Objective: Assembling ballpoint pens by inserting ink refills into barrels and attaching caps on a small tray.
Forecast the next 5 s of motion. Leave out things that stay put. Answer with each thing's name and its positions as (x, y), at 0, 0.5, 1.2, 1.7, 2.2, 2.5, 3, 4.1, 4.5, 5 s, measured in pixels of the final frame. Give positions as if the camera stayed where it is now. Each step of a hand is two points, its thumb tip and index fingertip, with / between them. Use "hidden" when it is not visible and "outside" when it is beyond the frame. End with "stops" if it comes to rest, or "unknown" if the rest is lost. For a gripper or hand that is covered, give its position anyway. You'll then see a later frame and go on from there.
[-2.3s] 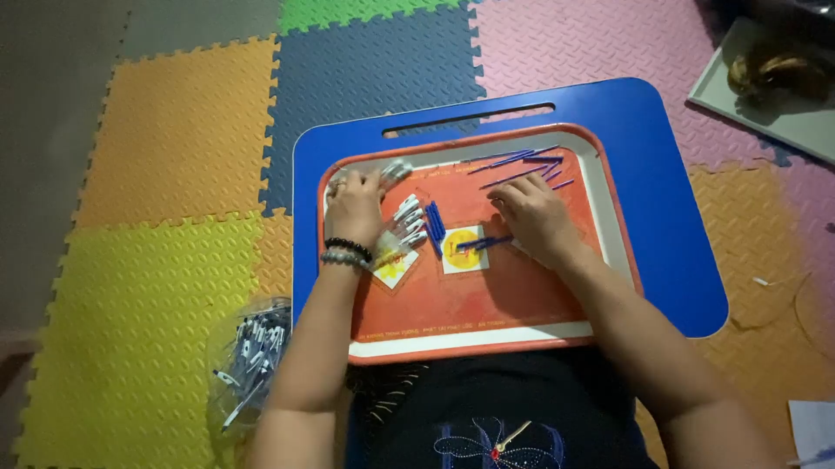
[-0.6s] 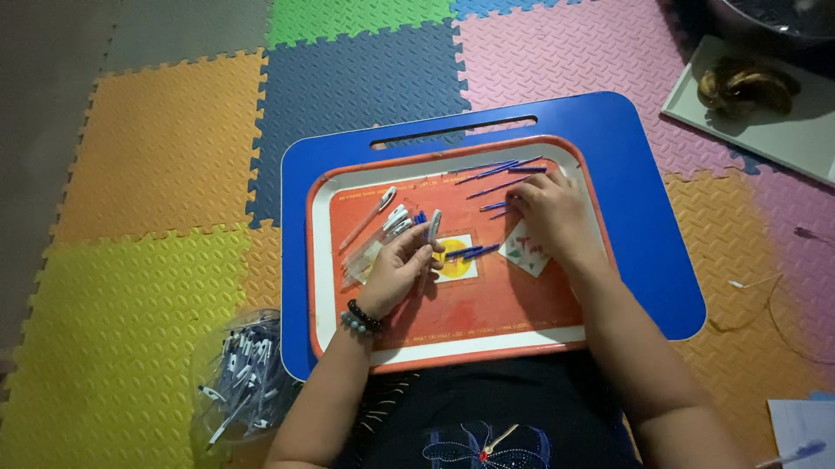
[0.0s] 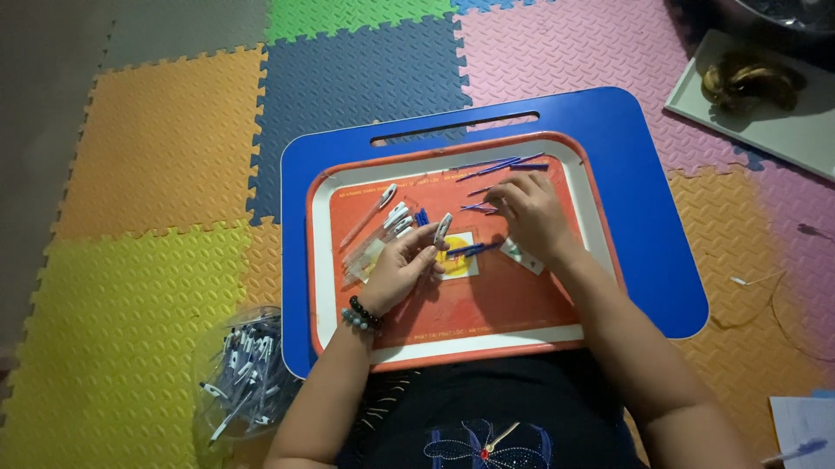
short blue pen plunger: (465, 250) (465, 250) (474, 213) (471, 220) (471, 214) (474, 215) (464, 236) (475, 211) (473, 222) hidden
left hand: (433, 248)/(440, 223) (437, 257)/(447, 236) (433, 247)/(438, 225) (438, 257)/(449, 236) (438, 252)/(448, 233) (440, 256)/(450, 237) (439, 252)/(447, 231) (445, 256)/(454, 234) stops
right hand: (489, 199)/(486, 193) (475, 225)/(472, 208) (473, 213)/(472, 204) (476, 216)/(473, 200) (481, 207)/(476, 195) (480, 215)/(488, 195) (464, 242)/(470, 231) (483, 201)/(484, 185) (479, 209)/(475, 197) (473, 216)/(469, 213)

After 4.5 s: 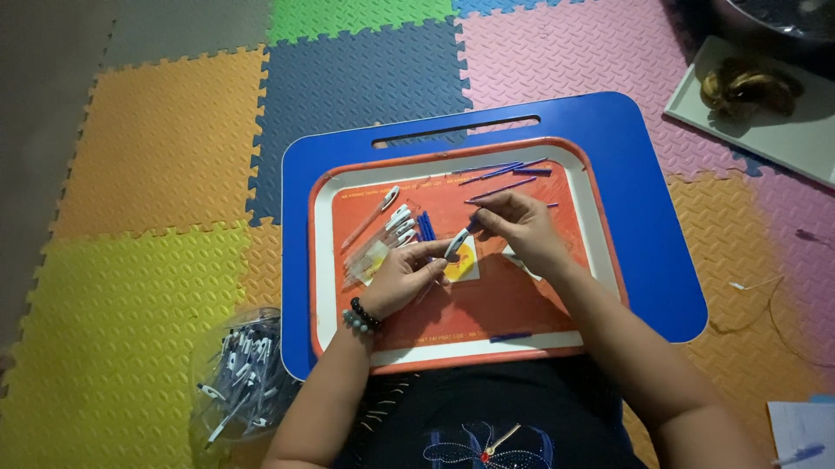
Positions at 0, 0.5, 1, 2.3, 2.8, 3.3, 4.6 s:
clear pen barrel with white clip: (370, 219) (370, 219) (370, 219) (374, 211) (456, 241) (453, 242) (443, 239)
left hand: (446, 261)/(456, 238) (444, 260)/(453, 241) (445, 259)/(453, 241) (375, 227)/(377, 214) (453, 258)/(458, 234) (448, 264)/(454, 242) (440, 261)/(443, 236)
right hand: (479, 212)/(476, 200) (473, 220)/(470, 216) (470, 225)/(468, 229) (444, 195)/(444, 192) (458, 199)/(461, 186) (468, 204)/(475, 197) (506, 193)/(502, 190)

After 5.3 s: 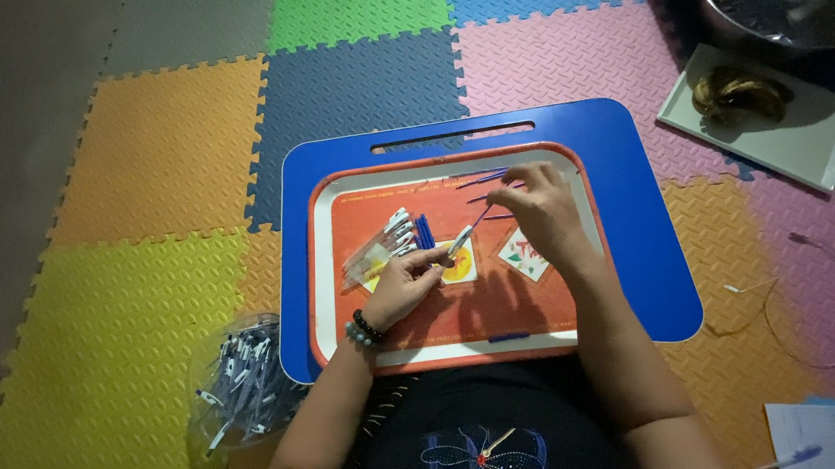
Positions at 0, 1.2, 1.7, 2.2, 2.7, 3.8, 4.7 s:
short blue pen plunger: (509, 336) (488, 230) (479, 237) (479, 186) (470, 214) hidden hidden
right hand: (494, 197)/(489, 196) (503, 232)/(499, 224) (473, 246)/(476, 235) (469, 207)/(480, 159) (476, 195)/(475, 183) (470, 212)/(466, 213) (469, 218)/(476, 226)

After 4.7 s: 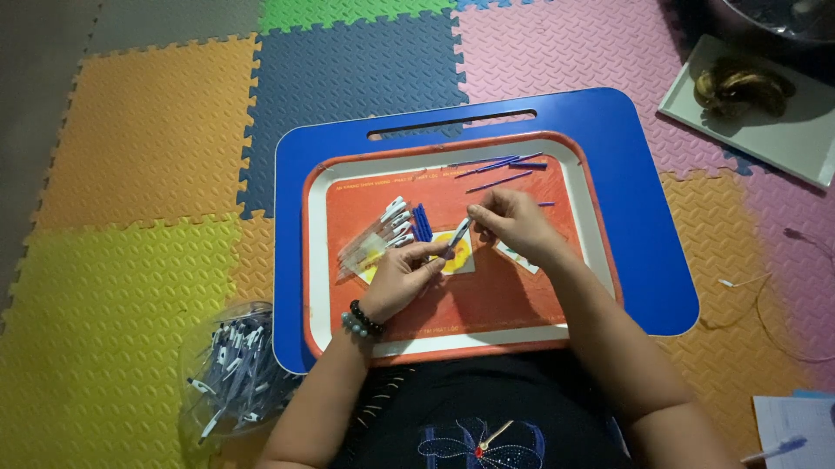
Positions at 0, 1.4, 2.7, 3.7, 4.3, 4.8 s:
clear pen barrel with white clip: hidden hidden (371, 230) (427, 233) (433, 236) (442, 252)
thin blue ink refill: (521, 206) (521, 206) (521, 206) (512, 208) (490, 204) (482, 212)
left hand: (447, 264)/(453, 242) (439, 258)/(446, 239) (374, 234)/(374, 225) (422, 245)/(431, 237) (427, 250)/(437, 242) (435, 267)/(446, 257)
right hand: (469, 208)/(476, 216) (474, 193)/(470, 213) (458, 190)/(455, 182) (504, 191)/(505, 191) (501, 203)/(495, 199) (487, 203)/(482, 198)

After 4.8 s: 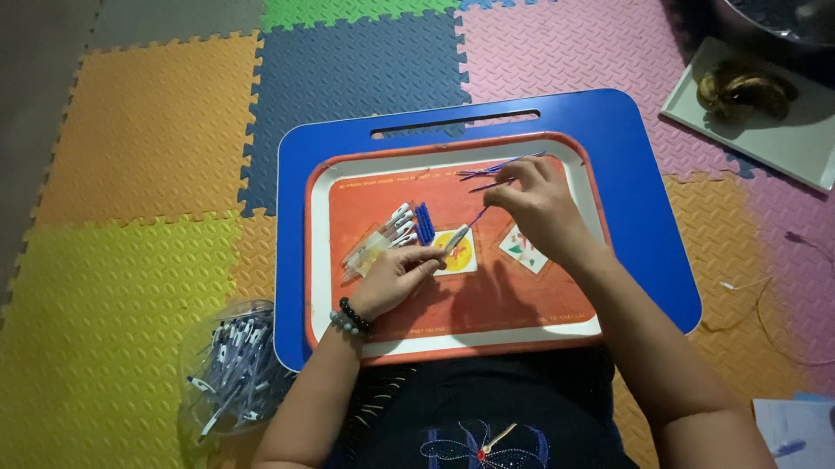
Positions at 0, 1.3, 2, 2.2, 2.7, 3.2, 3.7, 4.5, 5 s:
clear pen barrel with white clip: (444, 250) (434, 235) (435, 236) (434, 236) (438, 234) (437, 237) (357, 221) hidden hidden
clear pen barrel with white clip: hidden hidden hidden hidden hidden hidden hidden (377, 230) (391, 214)
left hand: (436, 265)/(447, 255) (428, 247)/(435, 237) (426, 247)/(434, 235) (426, 246)/(433, 233) (425, 245)/(434, 234) (429, 250)/(438, 239) (354, 237)/(361, 222) (361, 234)/(366, 222) (392, 229)/(391, 219)
right hand: (489, 201)/(484, 197) (483, 204)/(478, 195) (475, 201)/(474, 182) (481, 196)/(476, 185) (471, 207)/(467, 201) (464, 214)/(463, 209) (487, 176)/(482, 170) (425, 204)/(425, 196) (457, 199)/(456, 195)

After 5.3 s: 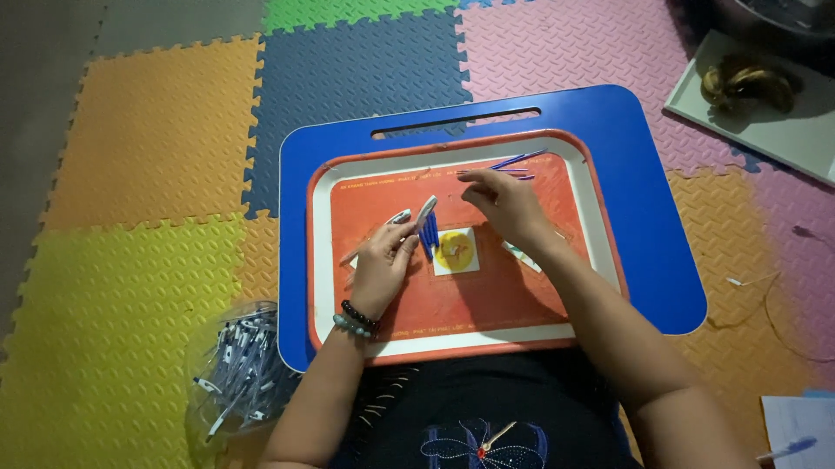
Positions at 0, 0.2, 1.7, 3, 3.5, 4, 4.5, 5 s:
clear pen barrel with white clip: (417, 223) (418, 224) (430, 231) (420, 228) (392, 215) (405, 220) (412, 223) (424, 231)
short blue pen plunger: hidden hidden hidden hidden (435, 225) (447, 192) (447, 196) (459, 200)
left hand: (417, 235)/(417, 223) (416, 235)/(416, 223) (425, 244)/(429, 233) (416, 237)/(417, 225) (397, 223)/(397, 211) (406, 232)/(404, 219) (414, 236)/(414, 219) (420, 243)/(425, 230)
right hand: (465, 193)/(459, 182) (465, 200)/(461, 195) (485, 183)/(475, 176) (464, 179)/(459, 177) (436, 247)/(431, 209) (461, 200)/(460, 193) (463, 194)/(459, 188) (466, 191)/(467, 183)

